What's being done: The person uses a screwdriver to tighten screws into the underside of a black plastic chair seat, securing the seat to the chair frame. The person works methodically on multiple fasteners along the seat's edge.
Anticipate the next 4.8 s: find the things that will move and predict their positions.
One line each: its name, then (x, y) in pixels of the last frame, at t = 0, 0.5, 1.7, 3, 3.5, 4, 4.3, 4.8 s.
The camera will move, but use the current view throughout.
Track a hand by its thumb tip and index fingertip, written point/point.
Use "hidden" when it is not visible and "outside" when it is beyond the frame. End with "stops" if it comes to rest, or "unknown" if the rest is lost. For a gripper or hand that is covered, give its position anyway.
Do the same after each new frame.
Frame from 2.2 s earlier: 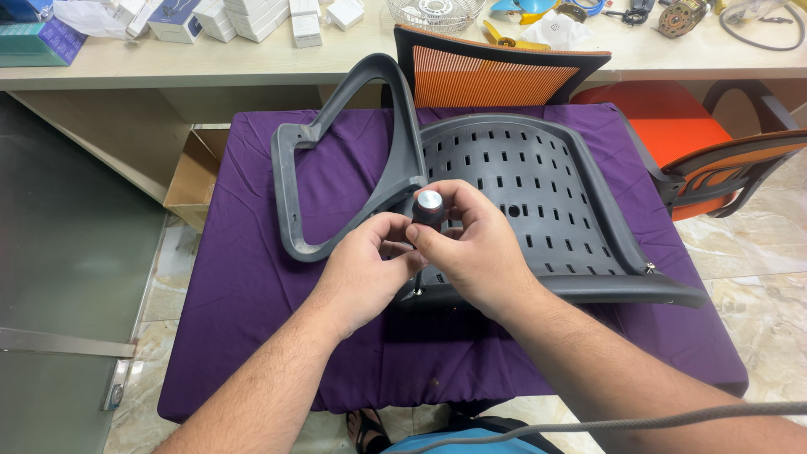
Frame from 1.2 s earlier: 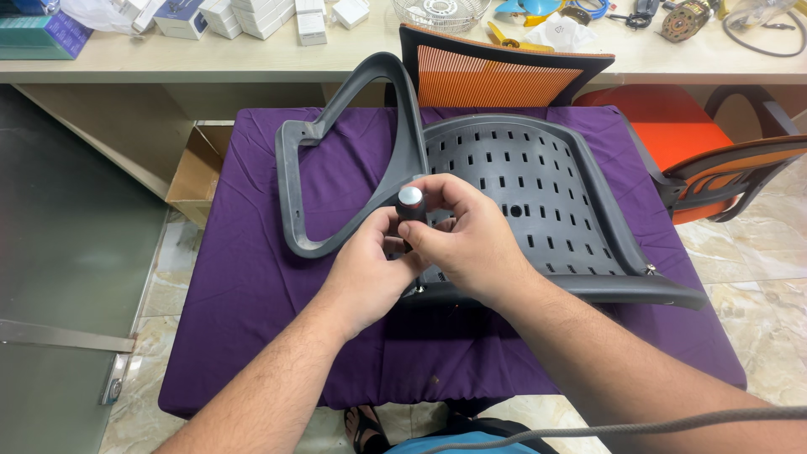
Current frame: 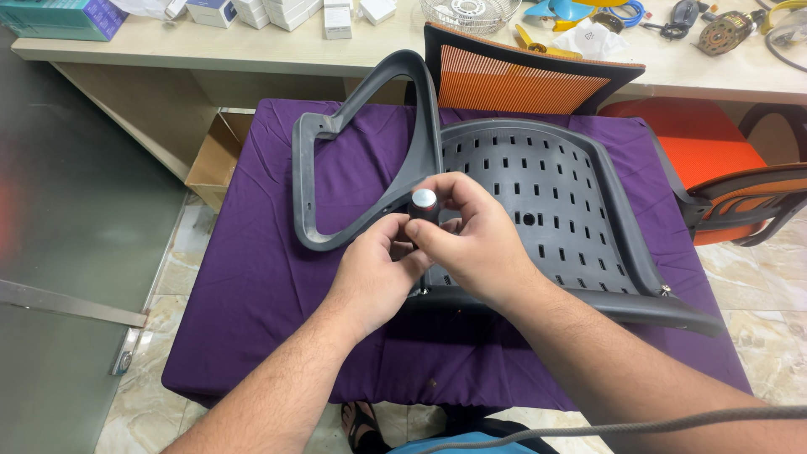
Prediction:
right hand: (417, 229)/(418, 201) (428, 209)/(416, 181) (419, 208)/(424, 189) (422, 212)/(428, 195) (424, 214)/(421, 182) (421, 224)/(421, 194) (428, 216)/(415, 187) (418, 220)/(424, 196)

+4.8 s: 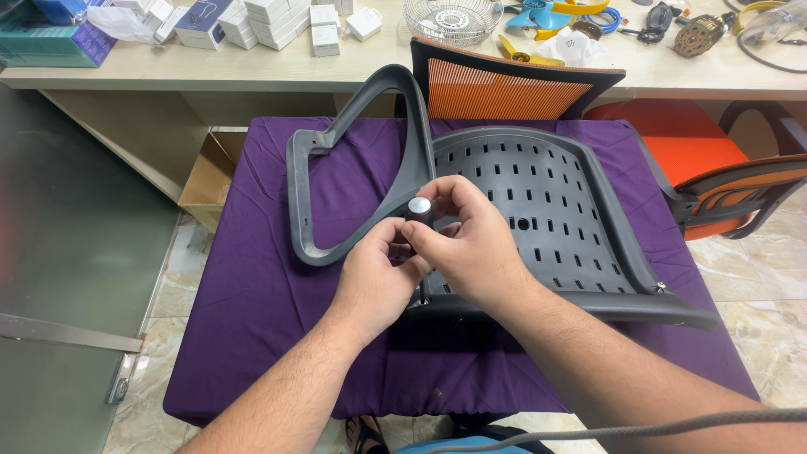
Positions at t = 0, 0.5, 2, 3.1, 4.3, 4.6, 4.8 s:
black and red screwdriver with silver cap: (420, 224) (423, 233) (426, 227) (461, 227) (489, 227) (494, 226) (503, 229)
left hand: (427, 254)/(422, 239) (438, 252)/(434, 237) (425, 262)/(432, 255) (412, 281)/(411, 261) (418, 276)/(423, 256) (415, 271)/(415, 268) (412, 278)/(412, 274)
right hand: (413, 228)/(418, 204) (428, 222)/(410, 187) (409, 235)/(422, 212) (456, 225)/(457, 212) (485, 231)/(485, 210) (490, 231)/(490, 211) (500, 235)/(500, 214)

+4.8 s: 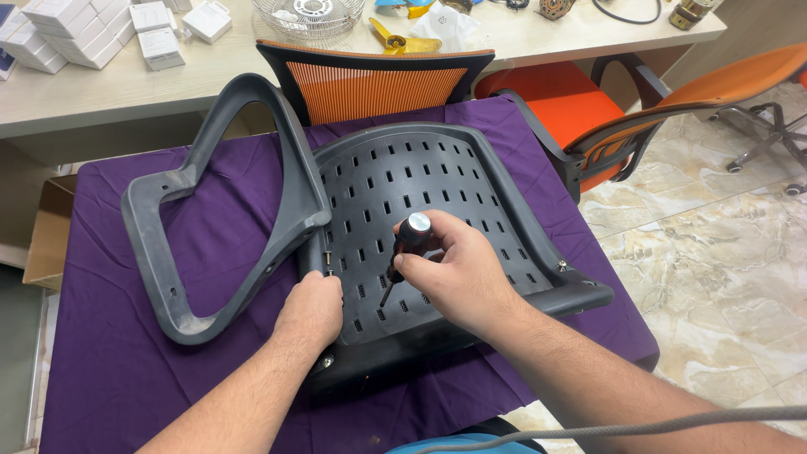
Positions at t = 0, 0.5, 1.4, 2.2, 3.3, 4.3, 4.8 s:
black and red screwdriver with silver cap: (403, 252) (456, 246) (659, 243) (653, 238) (656, 232) (671, 216) (681, 215)
left hand: (330, 307)/(330, 301) (423, 265)/(401, 283) (583, 295)/(582, 285) (583, 286)/(585, 278) (576, 284)/(591, 281) (578, 286)/(571, 282) (578, 291)/(562, 286)
right hand: (400, 261)/(397, 235) (452, 249)/(448, 227) (658, 243)/(659, 238) (654, 236)/(654, 231) (654, 232)/(658, 219) (667, 216)/(674, 194) (681, 213)/(686, 192)

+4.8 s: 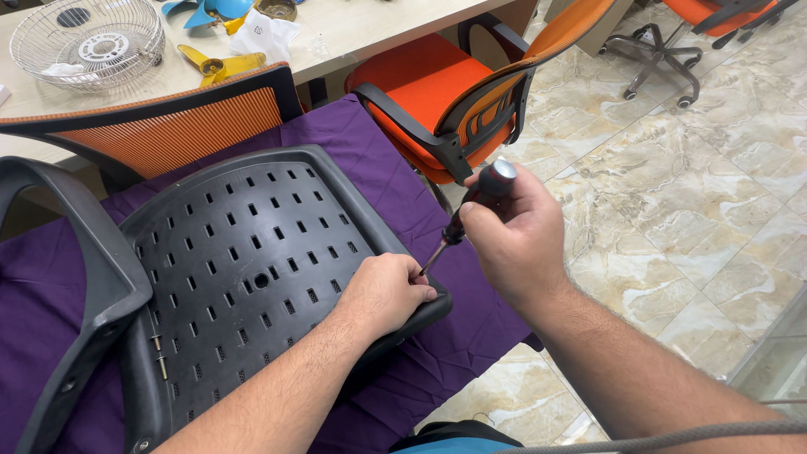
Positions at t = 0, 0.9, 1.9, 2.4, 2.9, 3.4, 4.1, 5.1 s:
black and red screwdriver with silver cap: (472, 209) (458, 222) (430, 235) (420, 232) (421, 230) (426, 223) (429, 233) (417, 235)
silver screw: hidden (428, 293) (424, 295) (413, 306) (419, 306) (425, 305) hidden (424, 302)
left hand: (430, 296)/(419, 293) (426, 293)/(429, 287) (419, 293)/(426, 287) (423, 266)/(430, 259) (439, 263)/(427, 233) (437, 260)/(432, 251) (427, 303)/(422, 306) (419, 298)/(429, 298)
right hand: (470, 208)/(471, 185) (456, 222)/(451, 204) (413, 239)/(431, 212) (421, 233)/(408, 185) (407, 229)/(411, 190) (412, 225)/(411, 181) (427, 237)/(402, 212) (432, 231)/(408, 207)

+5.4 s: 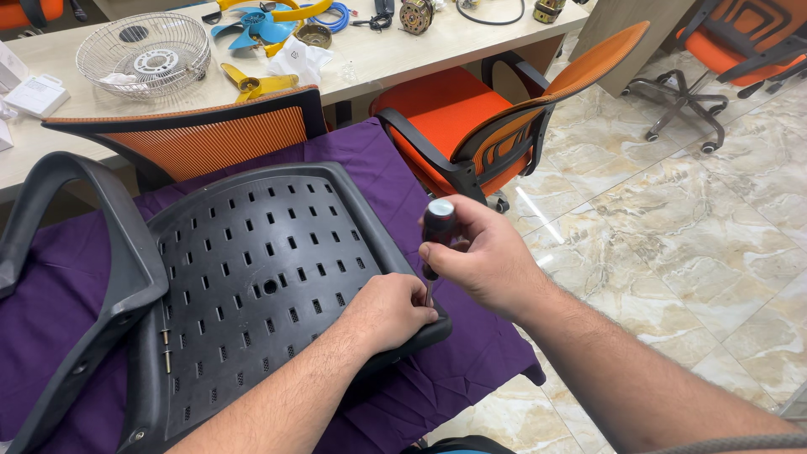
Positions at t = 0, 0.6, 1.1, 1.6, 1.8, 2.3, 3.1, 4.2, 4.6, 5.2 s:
black and red screwdriver with silver cap: (435, 242) (434, 237) (431, 240) (431, 237) (425, 238) (425, 237) (423, 240) (421, 245) (420, 248) (414, 248)
left hand: (432, 316)/(422, 312) (443, 284)/(435, 261) (440, 266)/(440, 250) (436, 262)/(420, 242) (427, 250)/(434, 237) (428, 253)/(429, 243) (421, 238)/(431, 224) (420, 239)/(419, 228) (417, 237)/(423, 231) (416, 259)/(416, 241)
right hand: (425, 252)/(422, 226) (421, 239)/(431, 203) (444, 216)/(421, 198) (424, 216)/(421, 199) (434, 208)/(414, 196) (425, 215)/(422, 195) (435, 205)/(416, 192) (416, 217)/(415, 198) (419, 216)/(417, 198) (410, 226)/(408, 205)

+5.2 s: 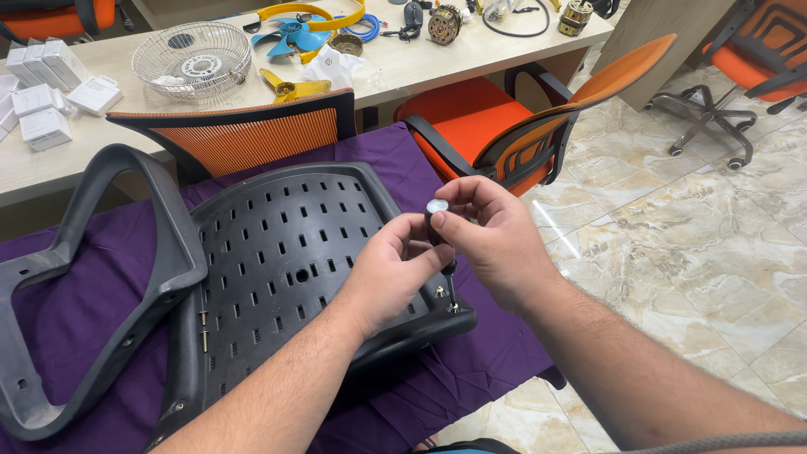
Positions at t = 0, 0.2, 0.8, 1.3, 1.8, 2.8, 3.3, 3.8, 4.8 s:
left hand: (442, 250)/(442, 234) (444, 242)/(453, 227) (442, 244)/(445, 233) (447, 247)/(455, 230) (451, 260)/(448, 238) (458, 261)/(452, 242) (453, 250)/(459, 235) (459, 264)/(450, 247) (457, 267)/(448, 249)

